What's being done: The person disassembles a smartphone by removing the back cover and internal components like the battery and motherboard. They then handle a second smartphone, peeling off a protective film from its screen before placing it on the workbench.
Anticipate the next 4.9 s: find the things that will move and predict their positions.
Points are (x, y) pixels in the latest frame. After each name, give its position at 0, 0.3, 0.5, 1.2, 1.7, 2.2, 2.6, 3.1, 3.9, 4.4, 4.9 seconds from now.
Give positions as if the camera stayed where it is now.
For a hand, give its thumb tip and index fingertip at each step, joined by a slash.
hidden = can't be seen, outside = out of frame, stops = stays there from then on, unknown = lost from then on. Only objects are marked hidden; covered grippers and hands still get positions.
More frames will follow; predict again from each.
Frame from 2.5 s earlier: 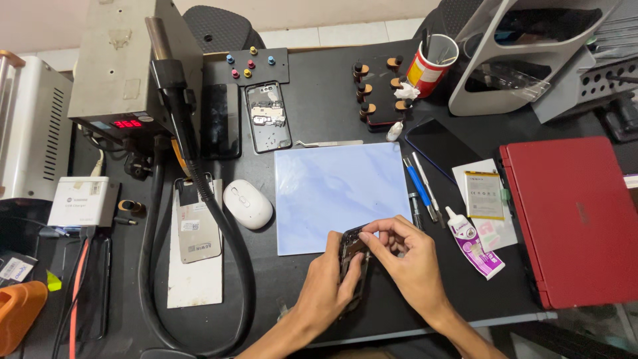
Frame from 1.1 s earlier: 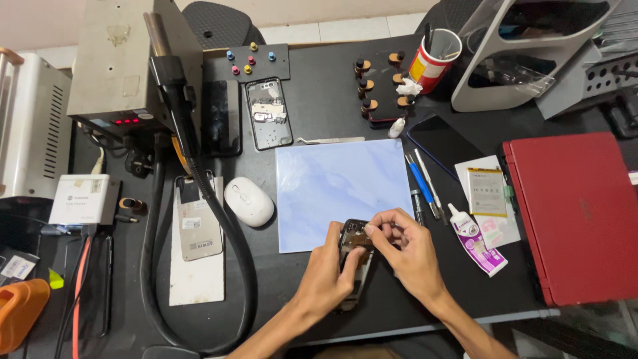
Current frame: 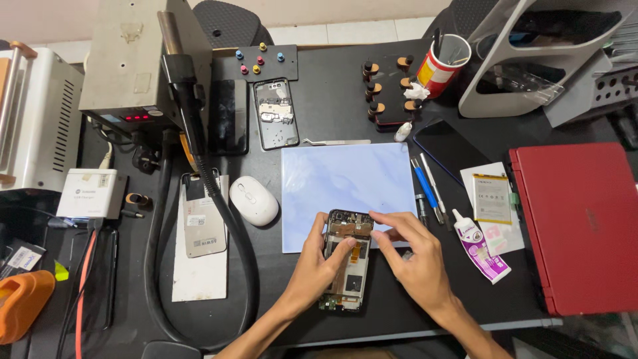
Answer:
opened black smartphone: (347, 261) (349, 259) (348, 258) (352, 258) (353, 258) (346, 256) (339, 254) (339, 254) (331, 254) (335, 258) (337, 258)
copper-shielded phone motherboard: (350, 225) (357, 226) (369, 216) (352, 229) (351, 231) (345, 225) (339, 222) (339, 223) (324, 217) (331, 223) (332, 224)
curved metal tweezers: (338, 142) (338, 142) (338, 142) (338, 142) (338, 142) (338, 142) (338, 142) (338, 142) (345, 142) (373, 233) (374, 239)
left hand: (354, 240)/(346, 227) (355, 238)/(349, 225) (354, 235)/(347, 222) (362, 237)/(363, 232) (360, 239)/(364, 233) (352, 233)/(356, 231) (346, 230)/(351, 228) (346, 230)/(351, 229) (331, 223)/(340, 222) (338, 232)/(345, 229) (339, 233)/(347, 228)
right hand: (377, 237)/(374, 217) (383, 235)/(384, 226) (385, 234)/(389, 225) (388, 234)/(380, 223) (373, 243)/(378, 239) (408, 201)/(406, 202) (481, 139)/(480, 130) (416, 162)/(413, 152) (355, 157)/(353, 148) (377, 241)/(374, 231) (378, 246)/(374, 237)

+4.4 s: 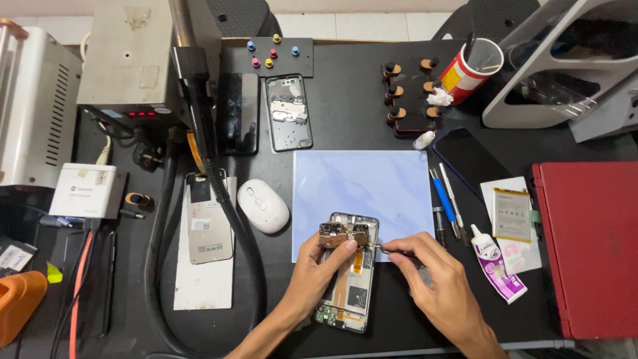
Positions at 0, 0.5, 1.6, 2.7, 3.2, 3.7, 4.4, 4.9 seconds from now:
opened black smartphone: (348, 272) (350, 272) (352, 273) (350, 270) (326, 244) (335, 245) (336, 243) (365, 234)
copper-shielded phone motherboard: (344, 234) (346, 236) (350, 239) (347, 236) (308, 176) (302, 107) (342, 161) (401, 221)
curved metal tweezers: (391, 249) (391, 254) (394, 258) (391, 217) (336, 148) (330, 87) (381, 145) (448, 217)
left hand: (352, 244)/(359, 241) (354, 246)/(361, 240) (358, 249)/(365, 245) (358, 245)/(362, 241) (318, 210)/(321, 193) (310, 209)/(318, 185) (330, 218)/(317, 189) (351, 229)/(335, 191)
right hand: (395, 258)/(391, 246) (394, 262)/(390, 251) (393, 263)/(391, 256) (369, 232)/(370, 216) (321, 164)/(320, 162) (314, 97)/(317, 98) (363, 156)/(358, 151) (425, 219)/(415, 213)

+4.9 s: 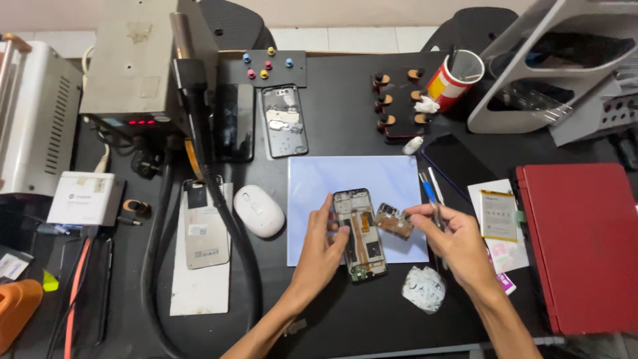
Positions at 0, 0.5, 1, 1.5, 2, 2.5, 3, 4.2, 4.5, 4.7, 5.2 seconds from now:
copper-shielded phone motherboard: (394, 221) (371, 232) (355, 243) (364, 251) (362, 243) (324, 204) (310, 193) (342, 232) (347, 239) stops
curved metal tweezers: (438, 215) (427, 234) (396, 262) (391, 258) (403, 255) (382, 238) (368, 217) (381, 239) stops
small phone camera module: hidden hidden hidden hidden hidden hidden hidden (348, 227) (353, 233) (352, 234) (357, 237)
left hand: (346, 230)/(330, 195) (352, 243)/(343, 208) (358, 256)/(360, 254) (364, 268)/(367, 254) (361, 259)/(365, 250) (326, 220)/(331, 215) (308, 203)/(312, 200) (340, 242)/(348, 232) (348, 249)/(352, 238) (347, 251)/(352, 237) (348, 252)/(354, 243)
right hand: (416, 218)/(407, 213) (400, 239)/(391, 230) (378, 261)/(375, 249) (375, 265)/(377, 250) (373, 264)/(381, 240) (364, 239)/(362, 228) (353, 222)/(353, 210) (358, 240)/(357, 229) (358, 241)/(357, 227) (358, 242)/(358, 230) (360, 243)/(364, 233)

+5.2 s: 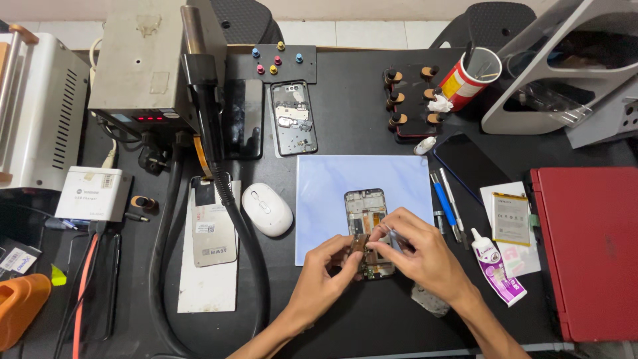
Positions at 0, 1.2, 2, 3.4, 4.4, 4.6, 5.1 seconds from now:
opened black smartphone: (369, 231) (369, 231) (369, 231) (369, 231) (369, 231) (372, 231) (363, 244)
copper-shielded phone motherboard: (360, 245) (327, 211) (329, 201) (290, 103) stops
curved metal tweezers: (395, 239) (365, 211) (322, 123) (332, 93) (465, 203) (465, 219) (465, 219)
small phone camera module: (370, 240) (356, 211) (306, 133) (288, 132) stops
left hand: (361, 256)/(366, 247) (321, 217)/(327, 210) (319, 211)/(321, 206) (331, 216)/(336, 208) (385, 233)/(347, 198) (400, 234)/(358, 186) (377, 241)/(353, 193)
right hand: (373, 247)/(377, 236) (354, 218)/(360, 200) (303, 134)/(309, 129) (317, 101)/(322, 96) (459, 213)/(473, 196) (463, 213)/(479, 197) (469, 211)/(472, 199)

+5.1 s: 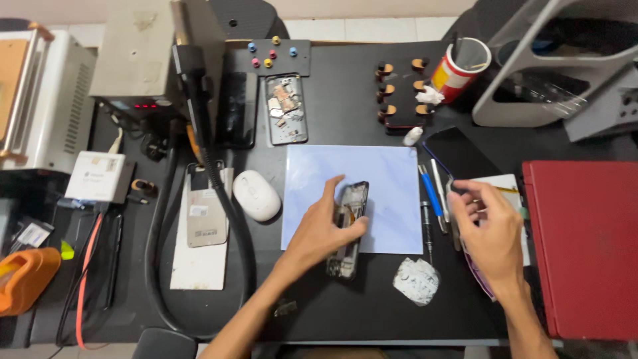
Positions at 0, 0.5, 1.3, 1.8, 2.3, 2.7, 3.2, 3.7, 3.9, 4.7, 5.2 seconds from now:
opened black smartphone: (349, 229) (286, 228) (164, 246) (81, 261) outside outside outside outside outside outside outside
left hand: (360, 225)/(340, 179) (258, 205)/(294, 198) (105, 242)/(158, 212) outside/(77, 234) outside outside outside outside outside outside outside
right hand: (452, 196)/(456, 184) (313, 228)/(310, 221) (177, 243)/(184, 231) (99, 252)/(112, 247) outside outside outside outside outside outside outside

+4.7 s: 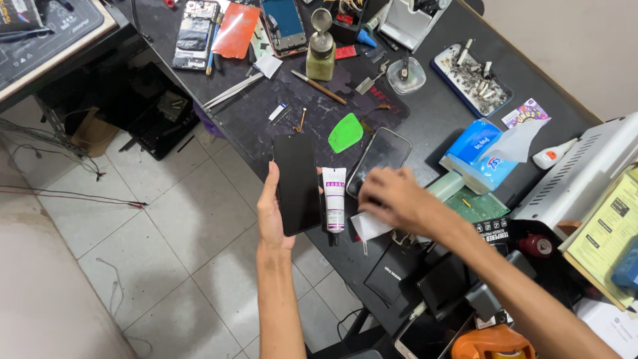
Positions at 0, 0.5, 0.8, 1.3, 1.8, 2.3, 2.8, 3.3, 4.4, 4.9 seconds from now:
opened black smartphone: (297, 184) (301, 185) (305, 186) (306, 188) (307, 189) (306, 186) (304, 185) (314, 180) (325, 174) (322, 178)
crumpled white tissue: (369, 225) (369, 216) (398, 168) (386, 190) stops
smartphone in clear case: (380, 162) (380, 162) (380, 162) (380, 162) (380, 162) (385, 167) (385, 161) (396, 147) (379, 160) (379, 160)
left hand: (270, 163)/(307, 159) (275, 164)/(308, 160) (279, 165)/(313, 160) (282, 166)/(316, 163) (284, 167)/(315, 160) (283, 166)/(312, 157) (280, 164)/(308, 152) (289, 157)/(328, 157) (301, 151)/(335, 147) (298, 154)/(329, 145)
right hand: (361, 213)/(365, 204) (381, 227)/(379, 215) (407, 178)/(407, 170) (386, 198)/(389, 177) (379, 206)/(381, 184) (359, 208)/(356, 164) (367, 198)/(361, 157) (385, 164)/(384, 134) (375, 102)/(372, 91) (368, 93)/(367, 83)

